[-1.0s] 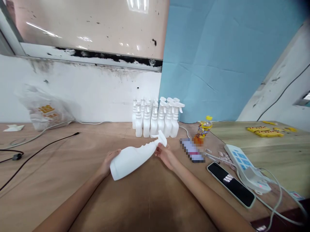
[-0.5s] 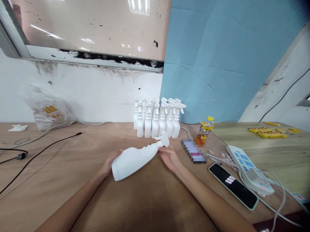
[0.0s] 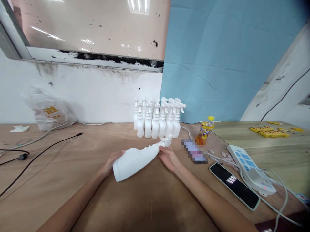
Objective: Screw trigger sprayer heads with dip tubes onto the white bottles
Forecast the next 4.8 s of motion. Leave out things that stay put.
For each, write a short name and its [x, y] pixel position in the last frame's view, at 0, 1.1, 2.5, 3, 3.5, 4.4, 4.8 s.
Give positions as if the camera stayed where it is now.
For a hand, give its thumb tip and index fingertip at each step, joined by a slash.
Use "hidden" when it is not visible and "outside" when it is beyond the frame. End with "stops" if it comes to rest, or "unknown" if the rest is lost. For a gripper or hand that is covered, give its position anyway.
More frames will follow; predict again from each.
white plastic bottle: [134, 162] [97, 123] stops
white trigger sprayer head: [167, 141] [153, 143] [139, 150] [140, 150] [140, 150] [142, 152] [141, 153]
thin white dip tube: hidden [177, 179] [185, 166] stops
metal tweezers: hidden hidden hidden hidden hidden [162, 155] [158, 164]
left hand: [125, 152]/[126, 158] [91, 128]/[90, 126] [140, 145]/[140, 145] [140, 145]/[139, 145] [140, 145]/[139, 146] [143, 147]/[144, 148] [145, 148]/[144, 150]
right hand: [160, 147]/[160, 140] [155, 148]/[155, 150] [205, 147]/[205, 149] [207, 150]/[209, 152] [204, 142]/[204, 141] [154, 151]/[153, 153] [150, 161]/[147, 160]

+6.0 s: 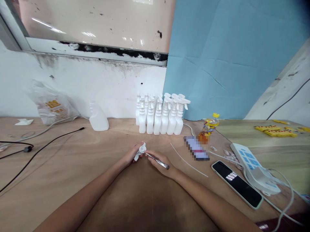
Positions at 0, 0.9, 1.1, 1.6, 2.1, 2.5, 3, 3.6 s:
white trigger sprayer head: [141, 151] [144, 151] [143, 152] [144, 155] [145, 155] [145, 155] [147, 148] [151, 149]
metal tweezers: [158, 161] [164, 154] [163, 154] [163, 154] [169, 150] [163, 155] [154, 164] [169, 153]
left hand: [144, 141]/[145, 150] [146, 146]/[145, 146] [146, 146]/[145, 148] [145, 147]/[141, 152] [137, 131]/[135, 132] [136, 119]/[134, 117] [135, 119]/[132, 117] unknown
right hand: [150, 159]/[144, 153] [156, 152]/[152, 154] [157, 153]/[152, 156] [157, 152]/[153, 155] [164, 147]/[159, 149] [157, 148]/[153, 146] [145, 159]/[143, 157] [160, 146]/[158, 145]

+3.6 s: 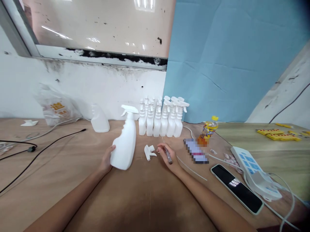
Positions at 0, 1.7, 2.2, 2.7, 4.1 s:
white plastic bottle: hidden [143, 160] [131, 172] [121, 139] [114, 120]
white trigger sprayer head: hidden [169, 140] [171, 140] [184, 128] [170, 137]
metal tweezers: [168, 155] [178, 150] [179, 151] [194, 138] [175, 143]
right hand: [159, 148]/[157, 147] [164, 145]/[163, 143] [171, 150]/[164, 145] [187, 131]/[182, 132] [170, 142]/[168, 139]

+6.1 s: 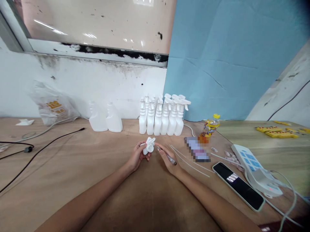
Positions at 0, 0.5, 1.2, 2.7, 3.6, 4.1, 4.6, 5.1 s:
white plastic bottle: [143, 123] [143, 123] [143, 123] [143, 123] [143, 123] [143, 123] [143, 122] [132, 124]
white trigger sprayer head: [149, 145] [147, 147] [147, 147] [145, 144] [145, 150] [141, 154] stops
white trigger sprayer head: [142, 102] [142, 102] [142, 102] [142, 102] [142, 102] [142, 102] [142, 101] [121, 99]
metal tweezers: [168, 156] [164, 160] [164, 163] [166, 159] [173, 150] [173, 150] [174, 150] [175, 156]
left hand: [147, 144]/[147, 143] [146, 144]/[145, 145] [149, 145]/[147, 149] [147, 146]/[143, 142] [148, 150]/[147, 142] [141, 134]/[139, 131] [144, 129]/[136, 122] [130, 132]/[126, 124]
right hand: [160, 151]/[155, 145] [157, 155]/[155, 151] [156, 155]/[159, 164] [161, 152]/[156, 153] [167, 147]/[167, 155] [166, 146]/[166, 154] [166, 143]/[165, 152] [168, 145]/[164, 148]

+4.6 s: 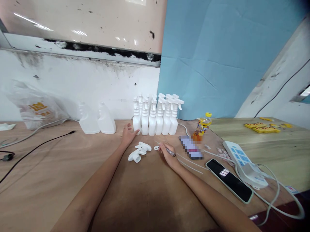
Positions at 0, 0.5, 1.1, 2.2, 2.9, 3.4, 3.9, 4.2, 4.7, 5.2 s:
white plastic bottle: [137, 122] [125, 125] [141, 160] [136, 162] [123, 157] [83, 130] [86, 126] stops
white trigger sprayer head: [136, 101] [113, 100] [170, 137] [168, 136] [173, 134] [173, 129] [165, 137] [165, 137] [165, 133] [142, 155]
thin white dip tube: hidden hidden hidden hidden [161, 139] [184, 167] [186, 169] [185, 167] stops
metal tweezers: [169, 150] [170, 155] [179, 151] [178, 147] [183, 145] [179, 143] [175, 141] [173, 145] [171, 148] [157, 165]
left hand: [139, 130]/[131, 123] [124, 134]/[119, 126] [131, 152]/[135, 149] unknown
right hand: [161, 143]/[160, 152] [162, 145]/[159, 148] [165, 144]/[166, 146] [166, 143]/[163, 141] [171, 139]/[170, 137] [177, 134]/[175, 134] [167, 138]/[165, 138] [167, 140]/[164, 139] [167, 141]/[166, 133] [147, 160]/[144, 153]

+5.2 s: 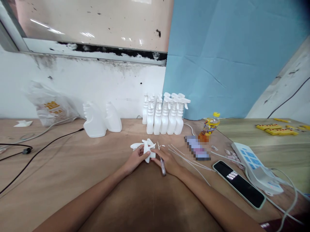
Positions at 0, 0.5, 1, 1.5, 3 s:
white trigger sprayer head: [148, 153] [144, 152] [143, 155] [142, 158] [143, 155]
metal tweezers: [162, 164] [167, 159] [164, 165] [167, 159] [166, 162]
left hand: [150, 151]/[151, 147] [143, 146]/[146, 146] [146, 150]/[146, 149] [144, 150]/[144, 155] [144, 148]/[146, 150]
right hand: [152, 158]/[149, 151] [157, 155]/[157, 154] [154, 161]/[155, 164] [156, 158]/[159, 160] [157, 156]/[150, 153]

